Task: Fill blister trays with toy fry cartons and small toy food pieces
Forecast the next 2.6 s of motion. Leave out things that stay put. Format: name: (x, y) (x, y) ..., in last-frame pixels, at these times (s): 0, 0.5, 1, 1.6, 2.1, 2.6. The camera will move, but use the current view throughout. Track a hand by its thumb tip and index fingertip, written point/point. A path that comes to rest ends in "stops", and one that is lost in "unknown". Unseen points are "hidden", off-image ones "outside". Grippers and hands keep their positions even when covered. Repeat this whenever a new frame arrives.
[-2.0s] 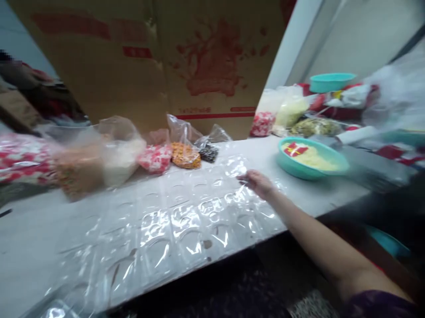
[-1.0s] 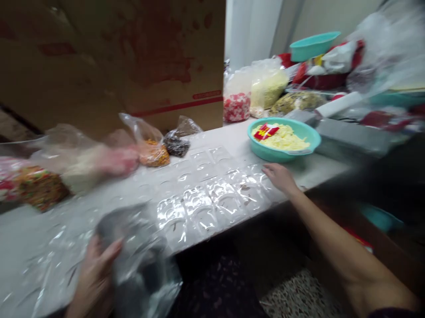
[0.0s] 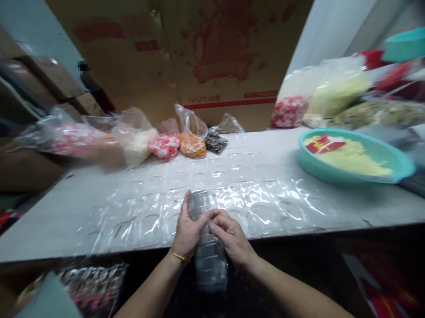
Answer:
stack of clear blister trays: (208, 240) (222, 226) (214, 234) (204, 223) (199, 211) (182, 209)
clear blister tray: hidden hidden hidden (241, 182) (253, 160) (286, 162)
left hand: (211, 212)/(192, 192) (226, 203)/(203, 182) (212, 201)/(195, 183) (202, 195)/(187, 181) (199, 190)/(183, 178) (184, 195)/(166, 184)
right hand: (213, 224)/(213, 233) (228, 201)/(227, 208) (215, 218)/(213, 226) (259, 187)/(253, 190) (269, 165)/(269, 170) (292, 147)/(291, 150)

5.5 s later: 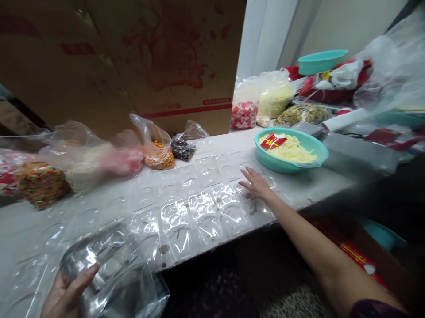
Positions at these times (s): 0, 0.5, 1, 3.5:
stack of clear blister trays: (113, 274) outside outside (385, 142)
left hand: (115, 267)/(91, 244) (47, 310)/(33, 297) outside (181, 231)/(176, 224)
right hand: (240, 182)/(241, 170) (198, 185)/(199, 174) (145, 208)/(147, 194) unknown

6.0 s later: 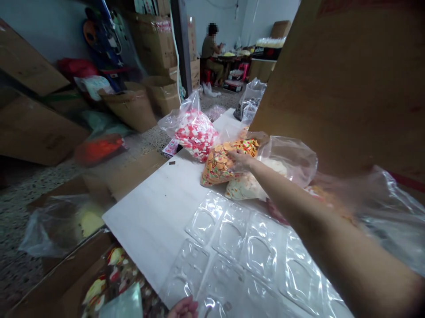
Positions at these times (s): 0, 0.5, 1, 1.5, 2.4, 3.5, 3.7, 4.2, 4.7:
handful of toy pizzas: hidden hidden (251, 149) (292, 296) outside outside outside outside outside

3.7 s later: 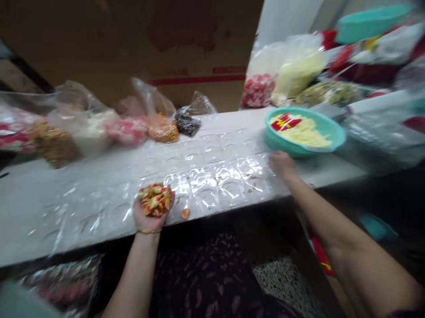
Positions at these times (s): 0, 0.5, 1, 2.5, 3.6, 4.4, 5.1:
handful of toy pizzas: (155, 200) (145, 200) (144, 200) (170, 188) (178, 187) (177, 189) (155, 205)
small round toy pizza: (185, 214) (184, 214) (181, 214) (248, 174) hidden (249, 171) (249, 171)
small round toy pizza: hidden hidden hidden hidden hidden (188, 188) (199, 181)
left hand: (144, 194)/(150, 187) (131, 195)/(140, 186) (130, 195)/(140, 186) (159, 182)/(167, 175) (168, 181)/(176, 174) (166, 183)/(176, 176) (143, 198)/(152, 191)
right hand: (265, 160)/(263, 163) (181, 209)/(182, 211) (184, 215)/(183, 213) (253, 178)/(243, 172) (230, 171)/(227, 170) (192, 190)/(186, 189) (204, 186)/(193, 183)

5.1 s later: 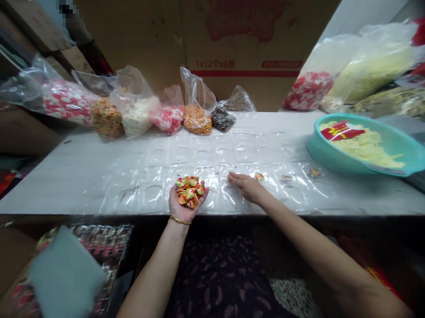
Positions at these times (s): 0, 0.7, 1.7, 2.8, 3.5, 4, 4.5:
handful of toy pizzas: (189, 192) (167, 203) (142, 220) (149, 208) (115, 218) (112, 218) (108, 216)
small round toy pizza: hidden hidden (182, 194) (175, 176) stops
small round toy pizza: hidden hidden hidden hidden (119, 200) (149, 178) hidden
left hand: (179, 182)/(188, 178) (158, 194)/(166, 188) (132, 213)/(141, 203) (139, 199)/(149, 191) (103, 213)/(113, 204) (101, 212)/(111, 202) (96, 209)/(106, 200)
right hand: (236, 184)/(225, 178) (206, 173)/(209, 174) (184, 194)/(186, 194) (154, 196)/(151, 193) (126, 196)/(127, 196) (151, 174)/(150, 175) (120, 196)/(120, 197)

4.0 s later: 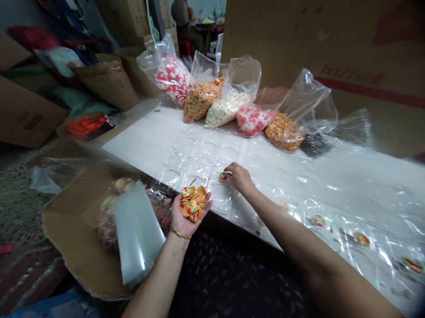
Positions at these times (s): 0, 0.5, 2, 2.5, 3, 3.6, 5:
handful of toy pizzas: (193, 203) (191, 199) (176, 191) (159, 190) (141, 205) (143, 209) (170, 168)
small round toy pizza: hidden (201, 186) hidden hidden hidden hidden (195, 163)
small round toy pizza: hidden hidden (174, 173) (174, 160) (174, 161) (172, 161) hidden
left hand: (186, 192)/(195, 187) (183, 188)/(192, 183) (173, 178)/(176, 176) (155, 180)/(158, 177) (136, 195)/(140, 190) (138, 199)/(142, 193) (163, 160)/(167, 157)
right hand: (227, 173)/(223, 172) (203, 184)/(201, 185) (175, 168)/(175, 170) (176, 156)/(175, 157) (174, 159)/(174, 159) (173, 160)/(173, 162) (186, 139)/(183, 138)

